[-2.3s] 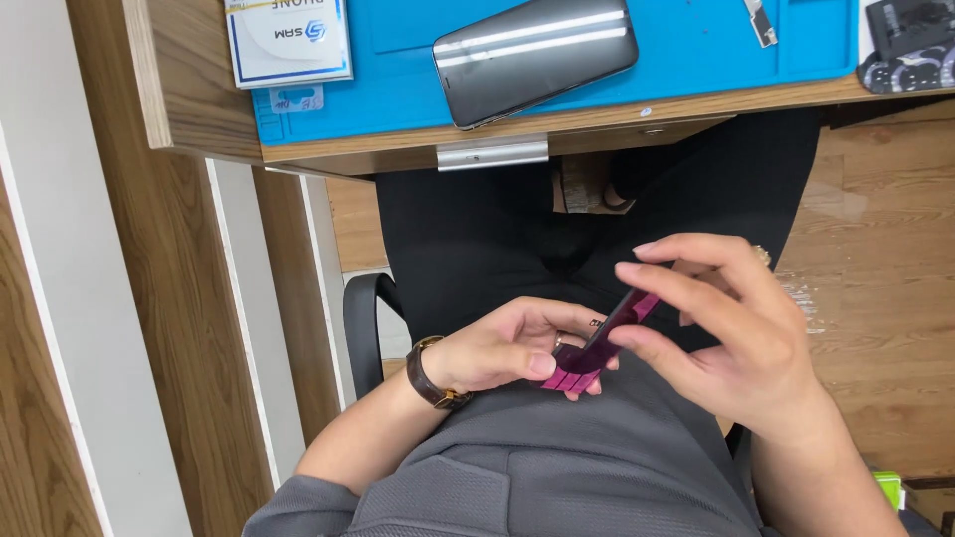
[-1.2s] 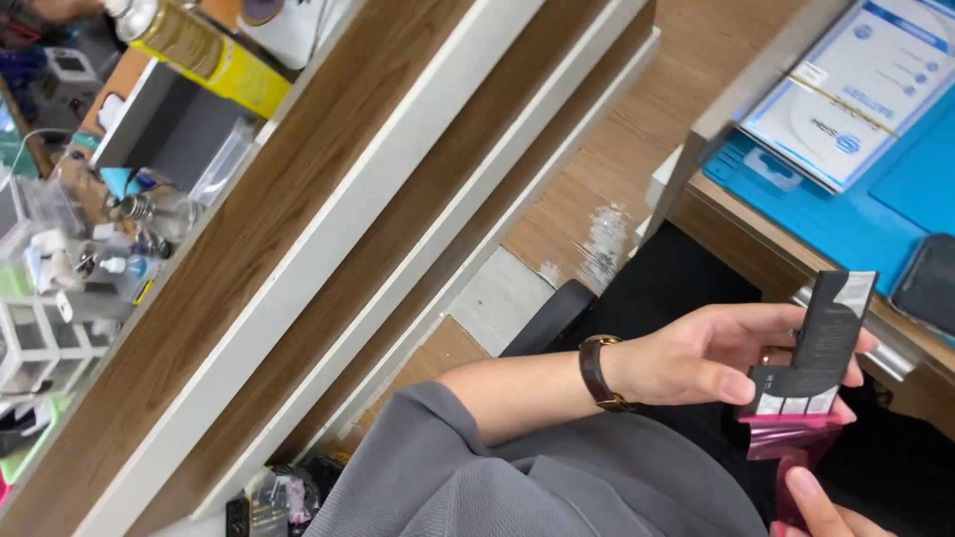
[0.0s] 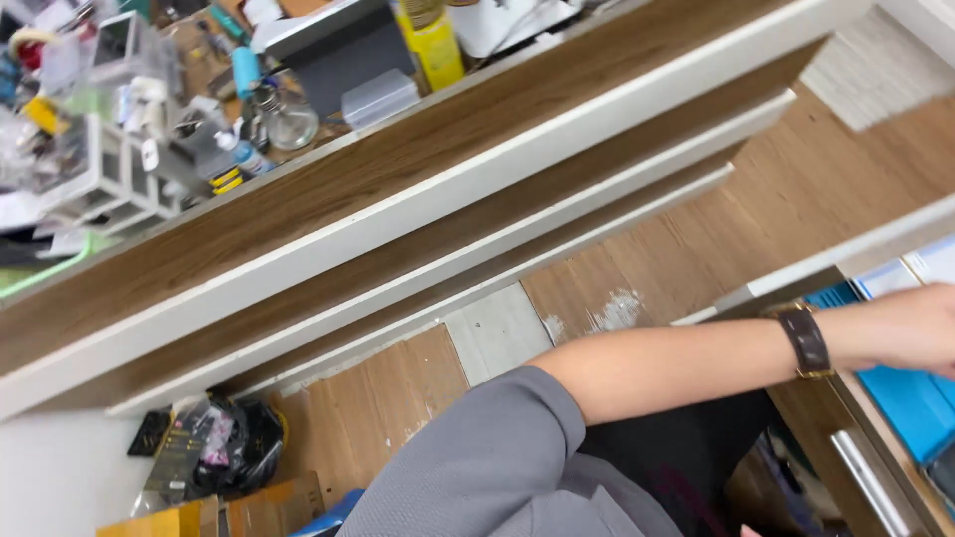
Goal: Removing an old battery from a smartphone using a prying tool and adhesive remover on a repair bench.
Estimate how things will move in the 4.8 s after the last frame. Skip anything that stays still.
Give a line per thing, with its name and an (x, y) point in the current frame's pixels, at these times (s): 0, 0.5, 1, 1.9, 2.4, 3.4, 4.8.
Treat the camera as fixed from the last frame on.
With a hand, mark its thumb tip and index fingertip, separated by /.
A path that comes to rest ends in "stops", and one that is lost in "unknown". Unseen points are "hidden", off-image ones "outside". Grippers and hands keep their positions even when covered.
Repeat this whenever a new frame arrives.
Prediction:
pink plastic protective film: hidden hidden (541, 428) (347, 387) (343, 366) (349, 370) (360, 383)

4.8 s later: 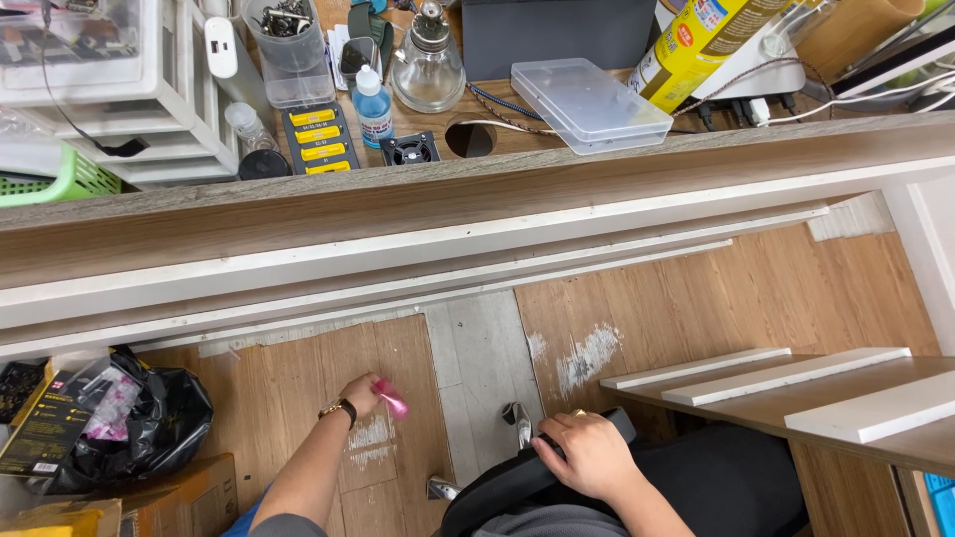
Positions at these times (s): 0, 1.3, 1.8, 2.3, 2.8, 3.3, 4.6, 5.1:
pink plastic protective film: (389, 397) (376, 385) (172, 369) hidden hidden hidden hidden hidden
left hand: (383, 390)/(389, 391) (370, 392)/(374, 392) (184, 370)/(182, 373) (301, 353)/(299, 345) (511, 385)/(505, 378) (439, 393)/(436, 392) (479, 399)/(480, 397) (476, 389)/(476, 387)
right hand: (535, 441)/(544, 437) (529, 440)/(536, 432) (497, 442)/(499, 435) (522, 447)/(524, 434) (575, 442)/(578, 440) (604, 441)/(609, 443) (612, 436)/(615, 440) (614, 436)/(618, 439)

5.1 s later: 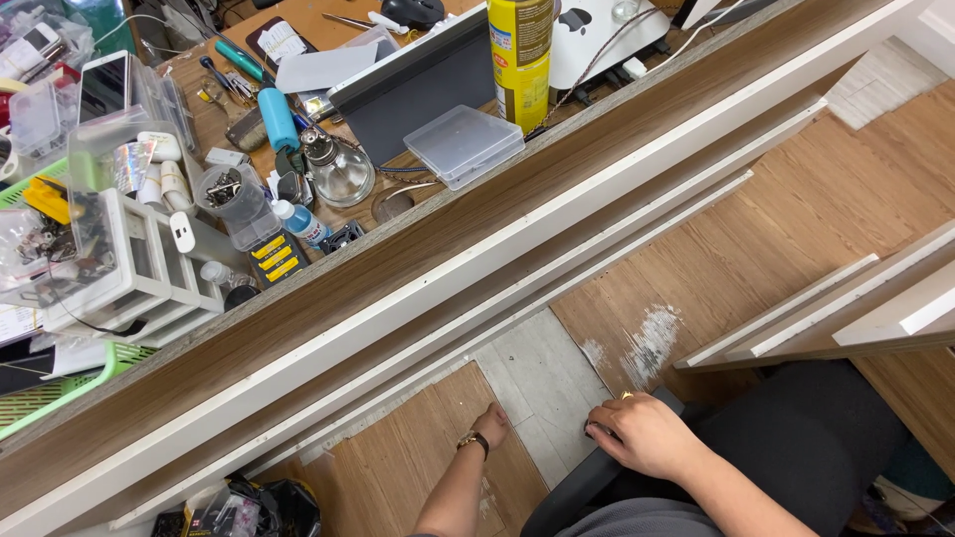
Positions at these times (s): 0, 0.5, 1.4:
left hand: (504, 424)/(504, 422) (514, 425)/(515, 427) (563, 382)/(564, 381)
right hand: (590, 430)/(601, 432) (589, 431)/(600, 434) (635, 421)/(630, 409)

